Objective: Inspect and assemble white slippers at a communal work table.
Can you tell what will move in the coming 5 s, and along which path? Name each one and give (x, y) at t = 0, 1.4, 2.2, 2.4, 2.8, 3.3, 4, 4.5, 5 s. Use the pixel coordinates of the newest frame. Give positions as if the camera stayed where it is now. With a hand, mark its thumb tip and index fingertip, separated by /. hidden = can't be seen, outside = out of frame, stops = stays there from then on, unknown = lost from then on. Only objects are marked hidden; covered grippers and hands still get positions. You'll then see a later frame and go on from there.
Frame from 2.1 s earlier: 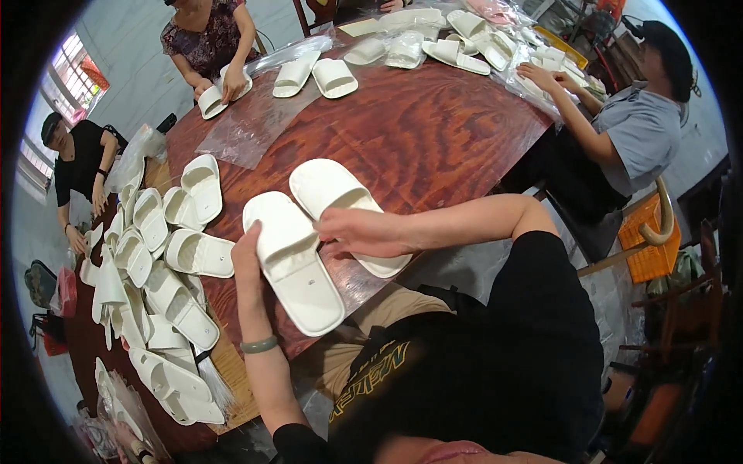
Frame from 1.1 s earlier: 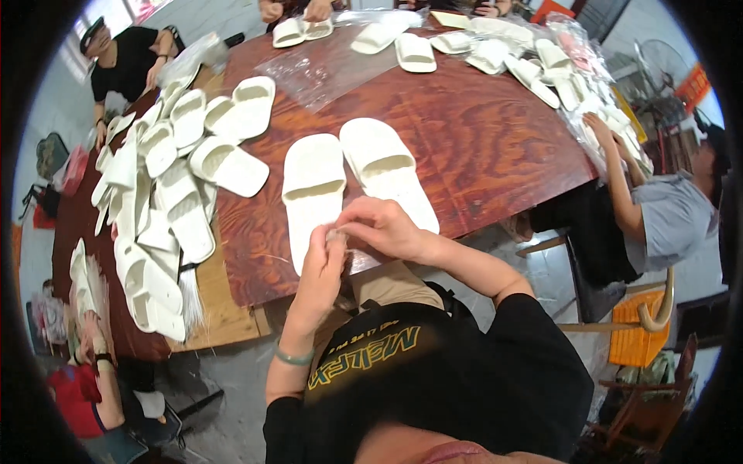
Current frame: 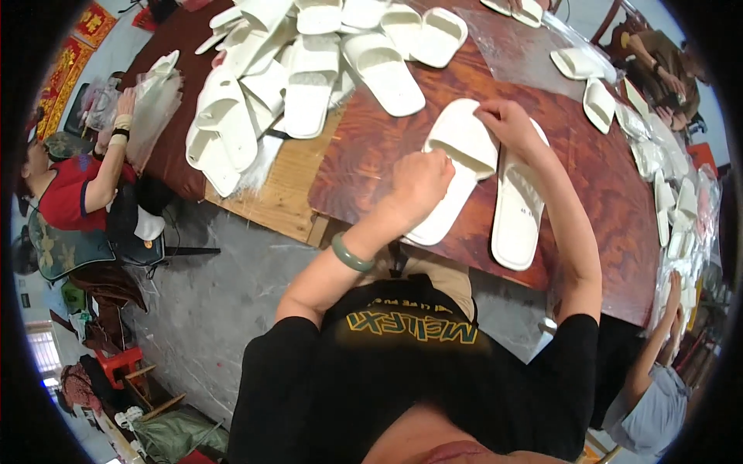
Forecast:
left hand: (449, 163)/(442, 173) (442, 154)/(433, 161) (435, 160)/(429, 159) (435, 165)/(429, 162) (434, 163)/(425, 163) (437, 172)/(434, 137) (418, 186)/(409, 188) (450, 164)/(441, 169) (451, 158)/(443, 163)
right hand: (483, 114)/(483, 114) (462, 123)/(459, 116) (443, 167)/(441, 157) (446, 168)/(445, 156) (448, 170)/(445, 158) (440, 181)/(434, 168) (482, 148)/(478, 135) (482, 118)/(478, 113) (470, 117)/(461, 109)

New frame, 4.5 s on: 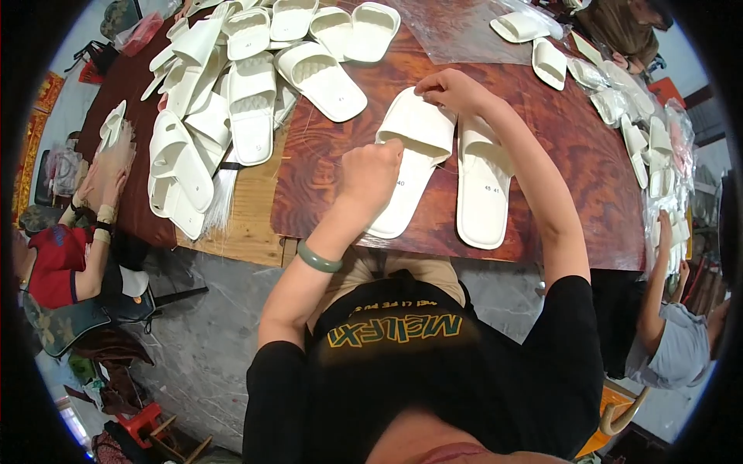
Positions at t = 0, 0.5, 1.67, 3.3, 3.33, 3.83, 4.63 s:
thin plastic loop fastener: hidden (413, 94) (445, 165) (444, 163) (440, 163) hidden hidden
left hand: (401, 149)/(393, 157) (401, 143)/(394, 151) (419, 190)/(424, 158) (457, 65)/(457, 75) (463, 67)/(461, 75) (475, 111)/(472, 117) (458, 73)/(461, 75)
right hand: (425, 96)/(421, 92) (413, 98)/(402, 92) (468, 79)/(459, 73) (501, 183)/(495, 182) (498, 185)/(493, 188) (483, 156)/(487, 166) (474, 106)/(476, 95)

